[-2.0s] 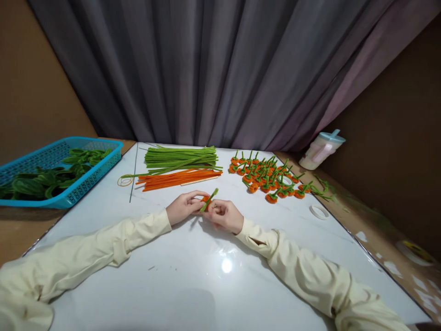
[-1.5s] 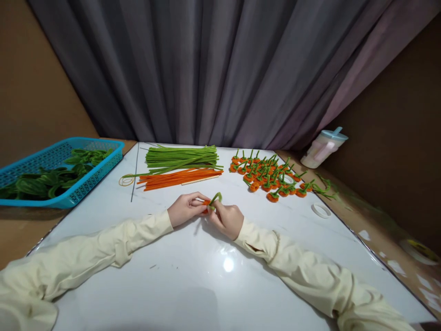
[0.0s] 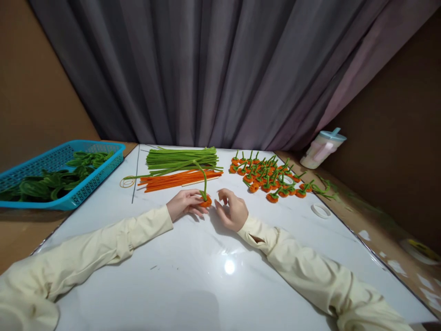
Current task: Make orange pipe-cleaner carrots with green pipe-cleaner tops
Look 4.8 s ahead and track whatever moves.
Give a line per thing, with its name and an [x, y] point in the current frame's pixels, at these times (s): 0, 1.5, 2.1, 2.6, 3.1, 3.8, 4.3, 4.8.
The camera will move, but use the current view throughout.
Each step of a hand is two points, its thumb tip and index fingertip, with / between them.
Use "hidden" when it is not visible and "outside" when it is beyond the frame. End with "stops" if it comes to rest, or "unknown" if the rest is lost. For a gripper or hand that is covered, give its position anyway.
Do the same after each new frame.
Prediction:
orange pipe-cleaner carrot with green top: [206, 200] [209, 203] [206, 198] [206, 200] [209, 200] [210, 200] [210, 199] [212, 209]
right hand: [217, 203]/[215, 193] [207, 208]/[206, 199] [211, 202]/[212, 197] [214, 200]/[215, 200] [215, 200]/[216, 203] [214, 201]/[218, 204] [212, 202]/[217, 202] [213, 197]/[218, 204]

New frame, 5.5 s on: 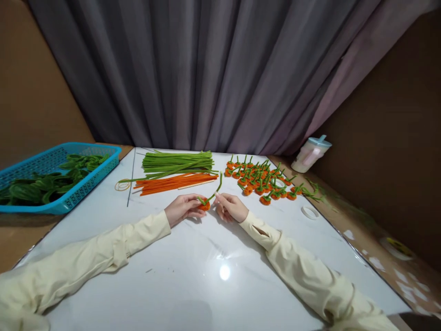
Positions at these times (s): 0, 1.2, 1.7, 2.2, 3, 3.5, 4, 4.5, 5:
orange pipe-cleaner carrot with green top: [205, 204] [211, 206] [206, 198] [194, 194] [211, 176] stops
thin wooden stick: [194, 185] [194, 185] [194, 185] [194, 185] [231, 155] [228, 179] [226, 188] [224, 186] hidden
left hand: [205, 201]/[207, 199] [208, 202]/[214, 204] [199, 207]/[208, 204] [190, 203]/[202, 199] [214, 176]/[213, 176] [215, 182]/[211, 179] [213, 179]/[214, 181] [212, 174]/[214, 177] [213, 172]/[212, 176]

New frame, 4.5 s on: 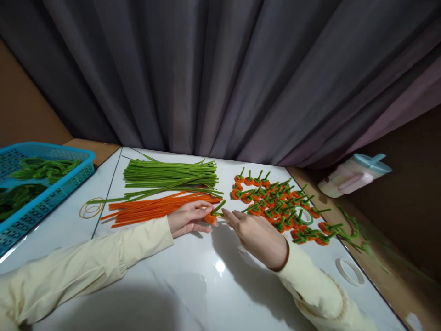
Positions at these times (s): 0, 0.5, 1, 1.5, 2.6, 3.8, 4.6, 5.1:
orange pipe-cleaner carrot with green top: [211, 217] [209, 214] [207, 213] [208, 212] [208, 215] [217, 219] [209, 217] [212, 229]
thin wooden stick: [227, 222] hidden hidden hidden hidden [246, 246] [254, 251] [252, 279]
left hand: [211, 209]/[213, 209] [212, 208]/[210, 208] [210, 210]/[208, 207] [209, 217]/[211, 212] [210, 215]/[211, 210] [210, 231]/[221, 207] [204, 223]/[217, 207] [208, 229]/[218, 228]
right hand: [241, 226]/[224, 213] [227, 223]/[216, 213] [227, 222]/[213, 213] [218, 219]/[208, 215] [222, 226]/[217, 230] [214, 219]/[219, 234] [218, 222]/[219, 223] [220, 239]/[217, 233]

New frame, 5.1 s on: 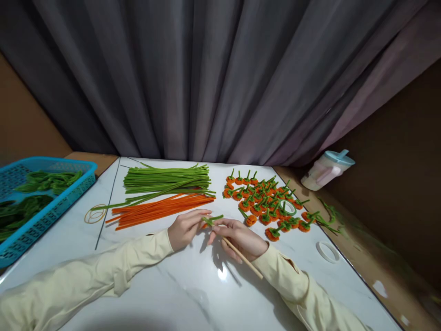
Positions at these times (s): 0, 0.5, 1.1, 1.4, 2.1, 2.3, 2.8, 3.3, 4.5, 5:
orange pipe-cleaner carrot with green top: [207, 222] [206, 219] [209, 230] [209, 230] [209, 234] [209, 234] [208, 233] [208, 236] [208, 235] [209, 230]
thin wooden stick: [238, 254] [229, 245] [205, 251] stops
left hand: [203, 222]/[212, 222] [204, 214]/[211, 213] [211, 225]/[218, 227] [212, 235]/[221, 222] [213, 228]/[219, 229] [213, 228]/[219, 227] [206, 228]/[215, 225] [208, 230]/[216, 230] [205, 237]/[216, 226] [213, 224]/[216, 223]
right hand: [213, 228]/[211, 225] [218, 224]/[222, 217] [217, 234]/[214, 239] [213, 235]/[215, 242] [219, 233]/[214, 240] [219, 235]/[213, 242] [214, 234]/[213, 238] [220, 241]/[211, 238] [215, 235]/[213, 245] [217, 234]/[213, 241]

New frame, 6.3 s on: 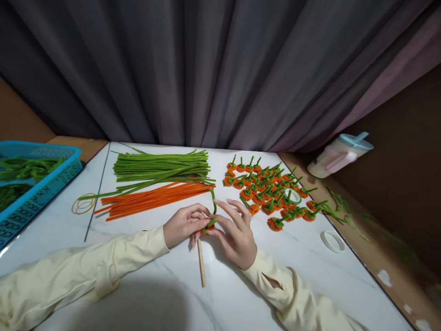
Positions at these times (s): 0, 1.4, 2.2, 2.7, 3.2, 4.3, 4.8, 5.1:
orange pipe-cleaner carrot with green top: [209, 226] [210, 222] [206, 221] [208, 224] [207, 220] [200, 200] [205, 207] [204, 206]
thin wooden stick: [201, 252] [201, 252] [201, 252] [201, 252] [201, 252] [217, 269] [214, 260] [217, 234]
left hand: [212, 220]/[210, 216] [209, 216]/[206, 224] [205, 210]/[204, 223] [207, 216]/[206, 227] [207, 211]/[206, 223] [195, 199]/[198, 210] [199, 210]/[203, 219] [199, 208]/[202, 218]
right hand: [213, 228]/[212, 216] [212, 233]/[207, 230] [202, 237]/[206, 239] [202, 236]/[206, 242] [207, 226]/[211, 240] [212, 241]/[207, 238] [208, 223]/[204, 230] [220, 229]/[229, 205]

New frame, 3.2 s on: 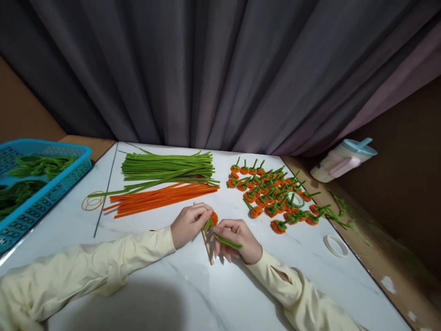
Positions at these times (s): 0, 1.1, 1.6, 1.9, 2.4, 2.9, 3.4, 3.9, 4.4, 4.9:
orange pipe-cleaner carrot with green top: [212, 220] [206, 201] [210, 207] [210, 206] [209, 207] [209, 206] stops
thin wooden stick: [206, 241] [226, 266] [224, 258] [224, 234] [225, 226] [227, 237] [230, 250] [233, 264] [235, 262] [230, 256]
left hand: [213, 211]/[212, 223] [201, 199]/[203, 210] [204, 210]/[208, 219] [204, 208]/[207, 218] [205, 208]/[206, 217] stops
right hand: [213, 225]/[217, 239] [218, 240]/[212, 237] [214, 223]/[210, 229] [226, 229]/[234, 206] [234, 226]/[221, 209] [225, 222]/[215, 211] [220, 222]/[216, 215] [213, 221]/[207, 211] [216, 225]/[209, 215] [212, 221]/[206, 212]

